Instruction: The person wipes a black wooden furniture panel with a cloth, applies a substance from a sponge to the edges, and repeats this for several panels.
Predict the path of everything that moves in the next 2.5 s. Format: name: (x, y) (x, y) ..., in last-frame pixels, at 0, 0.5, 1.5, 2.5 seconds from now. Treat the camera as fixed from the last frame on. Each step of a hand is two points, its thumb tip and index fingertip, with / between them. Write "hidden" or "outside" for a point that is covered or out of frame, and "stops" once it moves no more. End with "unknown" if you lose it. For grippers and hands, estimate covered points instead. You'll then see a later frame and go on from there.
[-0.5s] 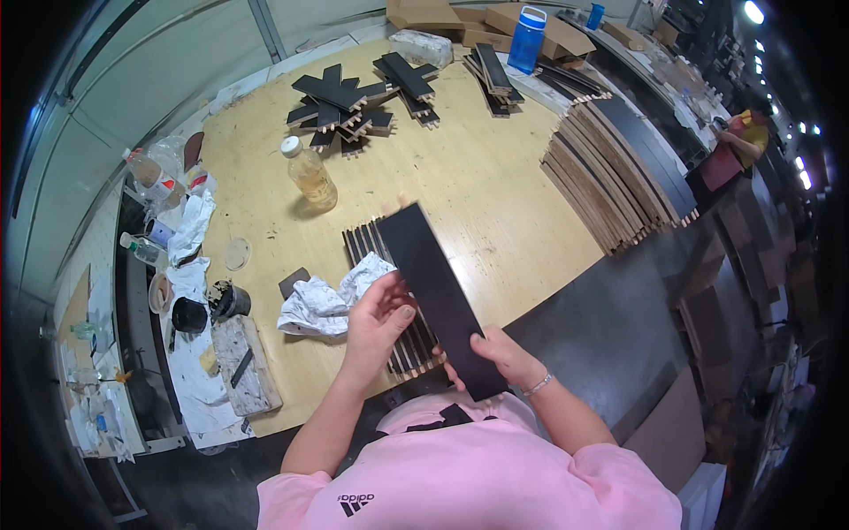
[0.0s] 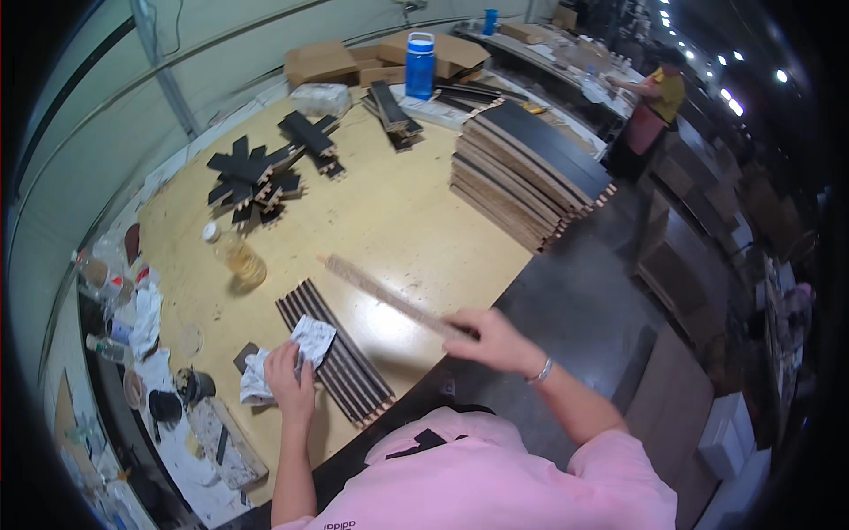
black wooden panel: (395, 301) (544, 132) (548, 146) (548, 146)
white crumpled cloth: (284, 360) (276, 368) (277, 372) (360, 313)
black wooden panel: (349, 339) (349, 339) (391, 319) (391, 360)
left hand: (307, 365)/(298, 350) (307, 375)/(303, 367) (297, 388)/(288, 375) (351, 333)/(355, 312)
right hand: (447, 345)/(448, 331) (558, 167)/(576, 151) (405, 322)/(394, 319) (413, 354)/(387, 362)

